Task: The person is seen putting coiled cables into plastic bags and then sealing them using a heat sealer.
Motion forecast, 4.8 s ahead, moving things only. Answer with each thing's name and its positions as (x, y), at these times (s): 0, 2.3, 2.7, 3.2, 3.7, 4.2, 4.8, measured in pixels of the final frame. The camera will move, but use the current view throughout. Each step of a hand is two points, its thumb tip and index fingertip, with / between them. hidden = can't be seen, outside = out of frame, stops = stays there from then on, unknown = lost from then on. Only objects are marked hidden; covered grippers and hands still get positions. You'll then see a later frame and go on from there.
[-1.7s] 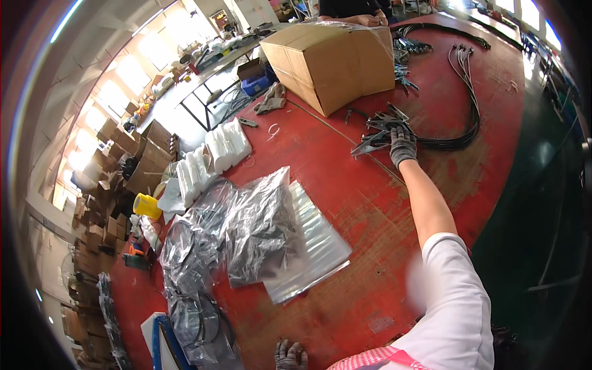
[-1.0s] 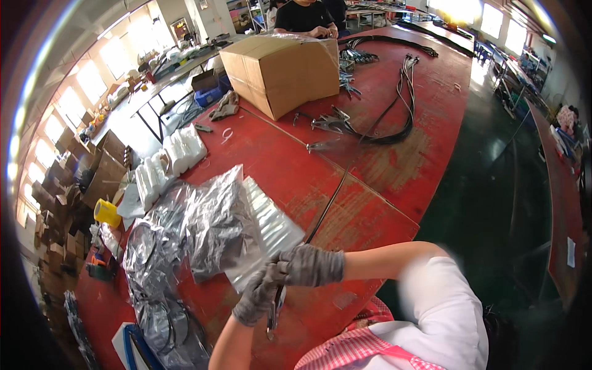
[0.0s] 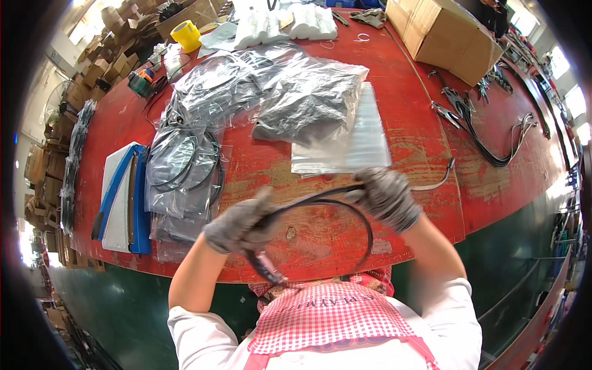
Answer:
black cable with metal clamp: (319, 208) (321, 240) (338, 243) stops
clear plastic bag: hidden hidden (343, 154) (340, 153) (331, 171) (328, 174) (340, 140)
left hand: (269, 193)/(271, 216) (320, 238)/(303, 210) (329, 231)/(318, 205) (328, 204)/(321, 199) (317, 176)/(320, 182) (325, 174)/(322, 167) (288, 137)/(283, 134)
right hand: (355, 190)/(364, 176) (345, 228)/(339, 204) (348, 175)/(351, 169) (341, 164)/(348, 158) (337, 172)/(344, 171) (344, 169)/(344, 162) (398, 148)/(392, 128)

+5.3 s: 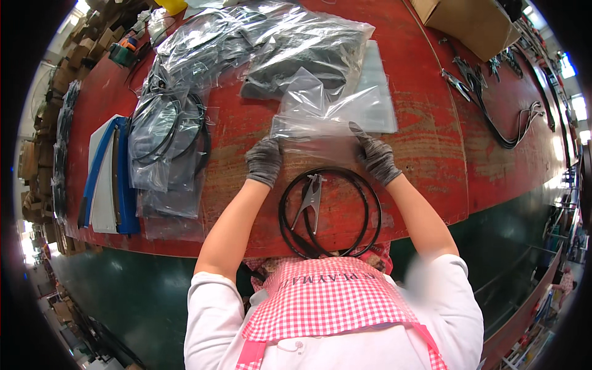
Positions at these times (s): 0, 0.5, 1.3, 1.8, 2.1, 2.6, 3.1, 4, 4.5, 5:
black cable with metal clamp: (329, 213) (329, 213) (309, 210) (147, 138) (161, 120) stops
clear plastic bag: (322, 118) (346, 161) (304, 226) (140, 122) (166, 140) (158, 136) stops
black cable with metal clamp: hidden hidden hidden hidden hidden (493, 127) (504, 131) (280, 67) (241, 160) (307, 188)
left hand: (274, 144)/(271, 145) (287, 210)/(290, 199) (248, 272)/(255, 265) (79, 160)/(80, 153) (152, 186)/(152, 180) (282, 184)/(289, 179) (298, 164)/(305, 158) (133, 137)/(144, 145) (150, 155)/(169, 180) (323, 232)/(325, 215)
right hand: (358, 149)/(354, 125) (381, 219)/(372, 201) (406, 246)/(390, 226) (186, 96)/(174, 87) (271, 170)/(263, 167) (455, 104)/(465, 100) (454, 110)/(457, 104) (424, 159)/(428, 159) (395, 126)/(398, 123) (300, 230)/(304, 244)

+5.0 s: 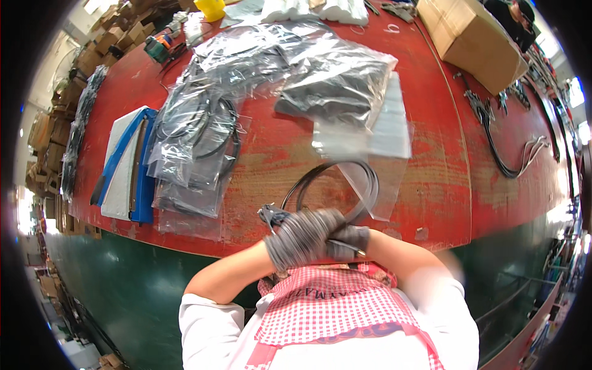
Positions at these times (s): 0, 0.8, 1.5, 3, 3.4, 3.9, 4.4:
black cable with metal clamp: (328, 199) (319, 225) (323, 224) (348, 230) stops
clear plastic bag: (370, 180) (370, 180) (370, 180) (342, 177) (350, 176) (423, 104) (356, 151)
left hand: (339, 240)/(341, 226) (291, 258)/(287, 242) (324, 237)/(312, 206) (324, 183)/(315, 164) (322, 169)/(323, 161) (349, 84)/(348, 67) (305, 202)/(311, 192)
right hand: (315, 240)/(316, 254) (342, 197)/(340, 180) (342, 196)/(340, 181) (373, 183)/(373, 173) (386, 194)/(377, 185) (451, 158)/(454, 150) (389, 206)/(379, 189)

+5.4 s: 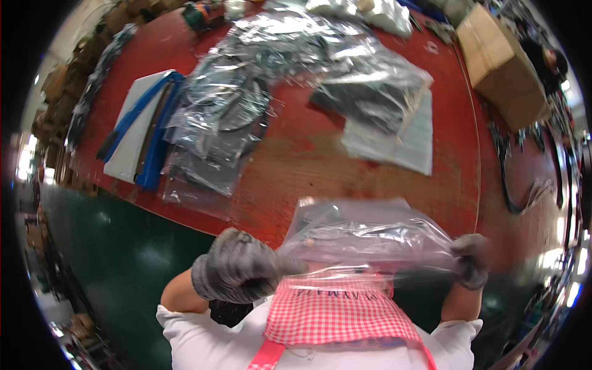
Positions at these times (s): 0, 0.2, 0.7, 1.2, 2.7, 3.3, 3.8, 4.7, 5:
black cable with metal clamp: (361, 233) (318, 199) (226, 66) stops
clear plastic bag: (361, 240) (321, 177) (217, 86) stops
black cable with metal clamp: hidden hidden hidden hidden (393, 119) (335, 145) (297, 106) (340, 220) (338, 217)
left hand: (278, 261)/(296, 259) (228, 127)/(232, 120) (196, 139)/(196, 141) (343, 221)/(350, 208) (238, 106)/(239, 116) (336, 127)/(332, 157) (240, 91)/(244, 117) (334, 270)/(343, 262) (326, 270)/(337, 259)
right hand: (448, 259)/(440, 242) (403, 125)/(390, 121) (300, 161)/(293, 157) (472, 163)/(475, 161) (454, 177)/(457, 182) (352, 148)/(365, 141) (401, 199)/(408, 202) (387, 217)/(391, 209) (365, 194)/(365, 183)

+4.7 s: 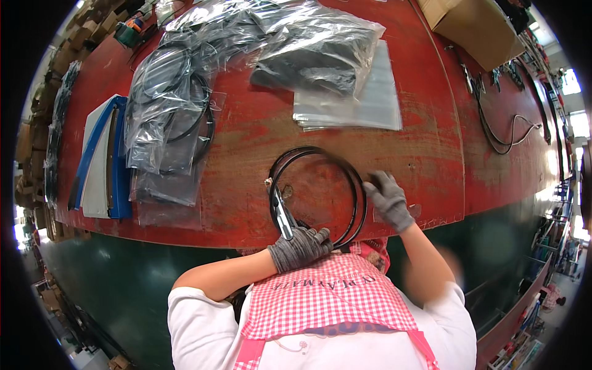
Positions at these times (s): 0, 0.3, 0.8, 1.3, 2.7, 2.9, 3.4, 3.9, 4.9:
black cable with metal clamp: (317, 197) (311, 195) (307, 190) (309, 197) (330, 198) (334, 201) stops
clear plastic bag: hidden hidden hidden hidden (340, 109) (326, 113) (325, 124) (344, 120) (327, 165)
left hand: (320, 252)/(329, 242) (311, 255)/(319, 243) (290, 229)/(275, 216) (298, 198)/(290, 187) (292, 180)/(282, 170) (321, 125)/(321, 130) (307, 128)/(297, 122) (310, 113)/(312, 106) (282, 200)/(277, 203)
right hand: (366, 185)/(370, 175) (337, 165)/(335, 152) (325, 146)/(330, 141) (333, 168)/(327, 151) (339, 103)/(342, 101) (337, 111)/(342, 109) (359, 122)/(358, 113) (378, 136)/(372, 126) (370, 206)/(357, 188)

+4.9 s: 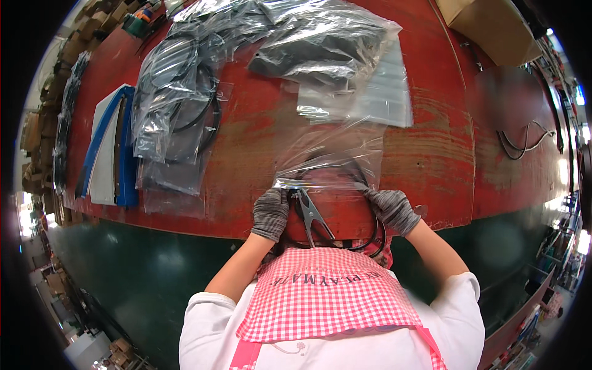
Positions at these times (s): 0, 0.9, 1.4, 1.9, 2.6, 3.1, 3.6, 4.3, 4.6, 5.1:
black cable with metal clamp: (333, 203) (309, 189) (273, 204) (243, 175) (187, 39) stops
clear plastic bag: (331, 159) (315, 169) (290, 195) (260, 161) (179, 63) stops
black cable with metal clamp: hidden hidden hidden hidden (519, 142) (515, 140) (525, 135) (505, 138) (499, 140) (571, 143)
black cable with metal clamp: hidden hidden hidden hidden (524, 156) (519, 141) (525, 131) (497, 139) (495, 149) (504, 148)
left hand: (284, 193)/(280, 196) (261, 200)/(258, 197) (224, 250)/(232, 240) (116, 180)/(125, 176) (196, 122)/(197, 121) (312, 198)/(316, 177) (310, 195)/(315, 176) (296, 176)/(301, 169) (297, 183)/(302, 175) (373, 164)/(392, 155)
right hand: (373, 203)/(360, 185) (345, 238)/(333, 222) (376, 211)/(359, 196) (400, 108)/(361, 104) (318, 104)/(313, 99) (482, 116)/(489, 112) (492, 103)/(494, 102) (446, 104)/(448, 105) (451, 98)/(450, 99) (436, 102)/(439, 95)

